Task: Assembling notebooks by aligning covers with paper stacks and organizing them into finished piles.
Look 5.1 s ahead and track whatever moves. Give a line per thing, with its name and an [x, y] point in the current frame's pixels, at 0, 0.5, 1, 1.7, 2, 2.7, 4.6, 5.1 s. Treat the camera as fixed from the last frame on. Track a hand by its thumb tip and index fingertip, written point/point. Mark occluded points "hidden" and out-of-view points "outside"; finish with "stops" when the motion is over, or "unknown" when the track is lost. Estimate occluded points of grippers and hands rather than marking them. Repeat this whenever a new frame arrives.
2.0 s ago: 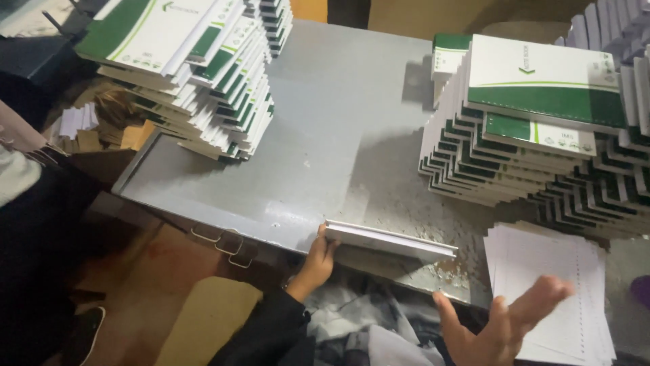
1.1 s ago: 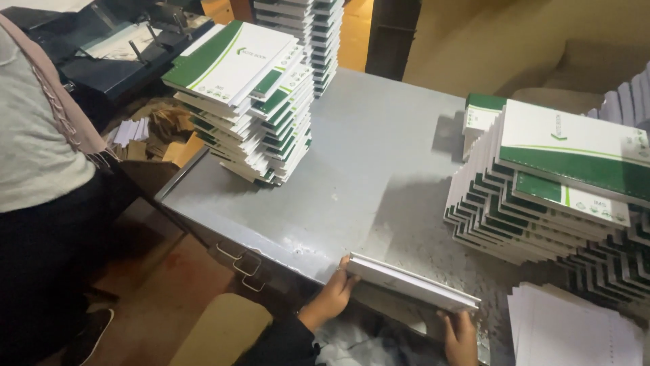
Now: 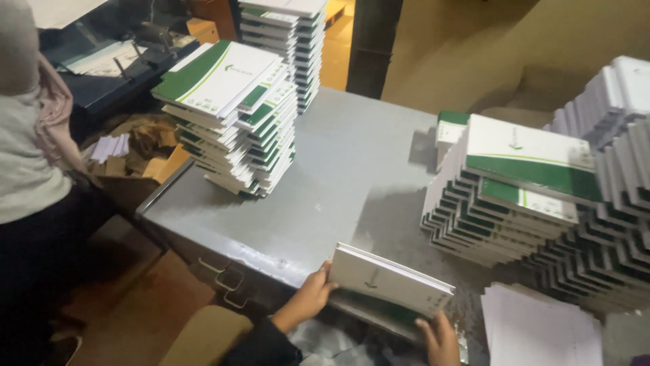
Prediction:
green and white notebook: [389, 288] [355, 334] [445, 239] [540, 154] stops
green and white front cover: [216, 76] [216, 76] [216, 76] [216, 76] [216, 76] [216, 76] [206, 67] [326, 199]
stack of punched white pages: hidden hidden hidden hidden hidden [213, 82] [217, 78] [328, 203]
left hand: [337, 282]/[341, 262] [307, 330]/[312, 320] [311, 243]/[324, 244] [302, 244]/[315, 249] [304, 244]/[316, 248] [305, 245]/[318, 250] [198, 89]/[205, 88] [305, 261]/[303, 244]
right hand: [418, 321]/[425, 307] [402, 358]/[401, 332] [490, 288]/[477, 262] [535, 183]/[549, 191] [540, 178]/[547, 189] [538, 203]/[544, 203] unknown

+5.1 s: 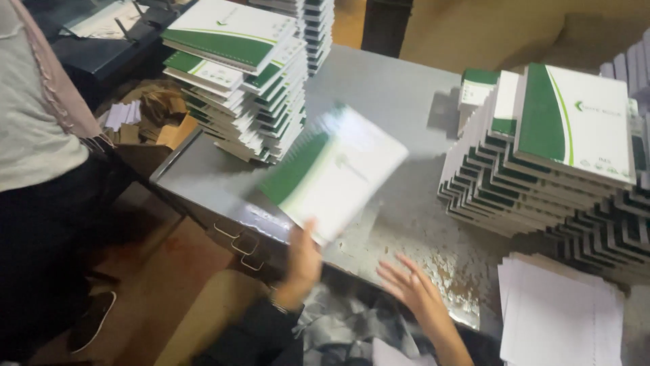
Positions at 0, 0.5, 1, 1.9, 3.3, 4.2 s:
green and white front cover: [335, 173] [388, 249] [387, 248] [317, 210] [310, 210] [310, 210]
stack of punched white pages: [337, 177] [388, 251] [388, 251] [386, 242] [389, 239] [391, 247]
left hand: [314, 234]/[312, 218] [390, 315]/[382, 317] [368, 298]/[381, 266] [293, 231]/[295, 231] [382, 273]/[381, 243] [358, 249]/[353, 225]
right hand: [414, 278]/[397, 260] [404, 265]/[407, 253] [414, 260]/[409, 251] [407, 262]/[413, 247] [411, 268]/[431, 248] [407, 264]/[410, 254]

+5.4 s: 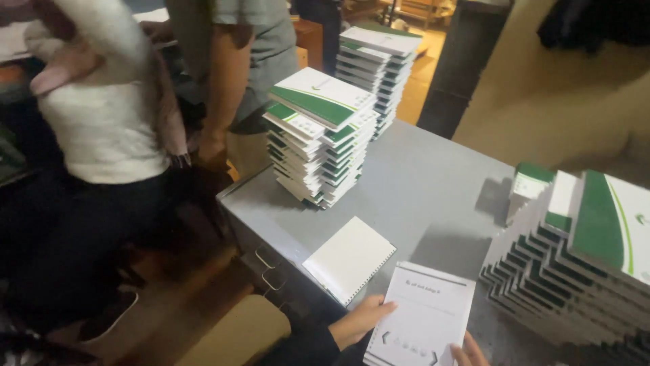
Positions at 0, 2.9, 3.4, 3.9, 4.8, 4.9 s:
stack of punched white pages: [422, 318] [410, 304] [411, 304] [412, 303] [409, 305] [408, 299]
left hand: [396, 303]/[393, 310] [345, 189]/[326, 151] [314, 169]/[330, 169] [398, 340]/[407, 323] [379, 332]/[405, 312] [377, 316]/[396, 298]
right hand: [453, 339]/[454, 327] [433, 320]/[449, 302] unknown

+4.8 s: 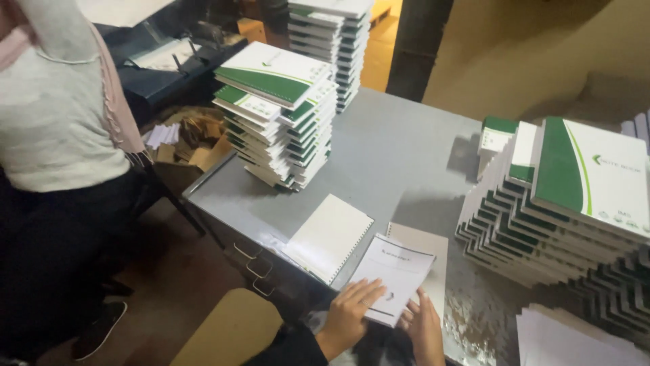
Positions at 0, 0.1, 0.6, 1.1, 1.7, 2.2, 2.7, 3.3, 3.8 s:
stack of punched white pages: [389, 280] [388, 274] [377, 296] [398, 302] [425, 287] [425, 290] [422, 284] [422, 277] [430, 286]
left hand: [362, 312]/[385, 289] [357, 298]/[374, 277] [359, 307]/[364, 296] [369, 290]/[374, 290] [389, 278]/[393, 266] [393, 277]/[398, 269] [382, 276]/[389, 275] [387, 277]/[387, 278] [393, 300]/[389, 284]
right hand: [424, 294]/[412, 284] [409, 297]/[398, 288] [397, 310]/[403, 301] [427, 319]/[442, 293] [439, 303]/[443, 304] [437, 307]/[447, 295] [430, 313]/[441, 298] [425, 306]/[446, 300] [451, 308]/[454, 295]

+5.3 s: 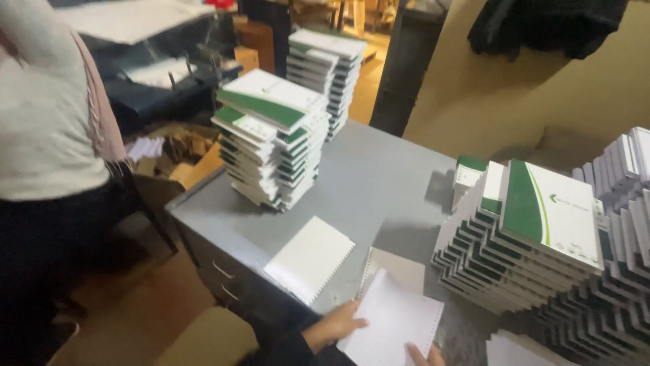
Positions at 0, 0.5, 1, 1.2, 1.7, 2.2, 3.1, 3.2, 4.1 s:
stack of punched white pages: [394, 322] [398, 331] [393, 320] [390, 319] [393, 320] [387, 317] [396, 325] [394, 328] [415, 306]
left hand: [368, 323]/[369, 312] [398, 306]/[404, 303] [403, 306]/[406, 302] [405, 311]/[407, 309] [406, 310]/[407, 316] [405, 303]/[402, 312] [396, 316]/[398, 300] [394, 315]/[397, 301] [391, 298]/[391, 281]
right hand: [415, 343]/[417, 339] [410, 343]/[414, 335] [439, 325]/[417, 302] [415, 316]/[411, 302] [430, 328]/[404, 313] [411, 316]/[415, 295] [429, 327]/[411, 311] [416, 325]/[413, 316] [422, 317]/[437, 295]

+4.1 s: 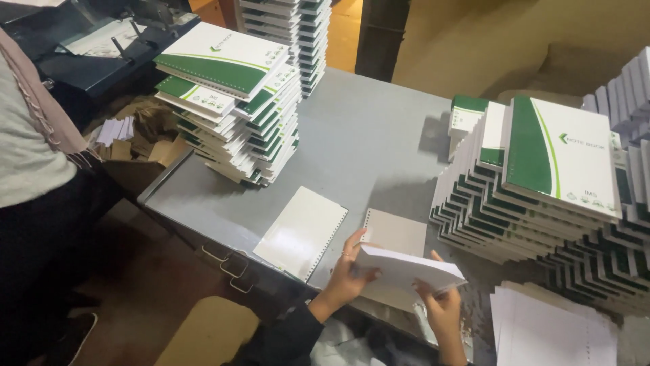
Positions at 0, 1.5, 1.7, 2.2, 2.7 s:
left hand: [382, 271]/[381, 252] [380, 275]/[374, 247] [374, 268]/[379, 254] [371, 266]/[374, 253] [372, 272]/[372, 262]
right hand: [417, 283]/[432, 258] [421, 280]/[419, 284] [421, 282]/[419, 286] [414, 282]/[415, 278] [412, 280]/[413, 276]

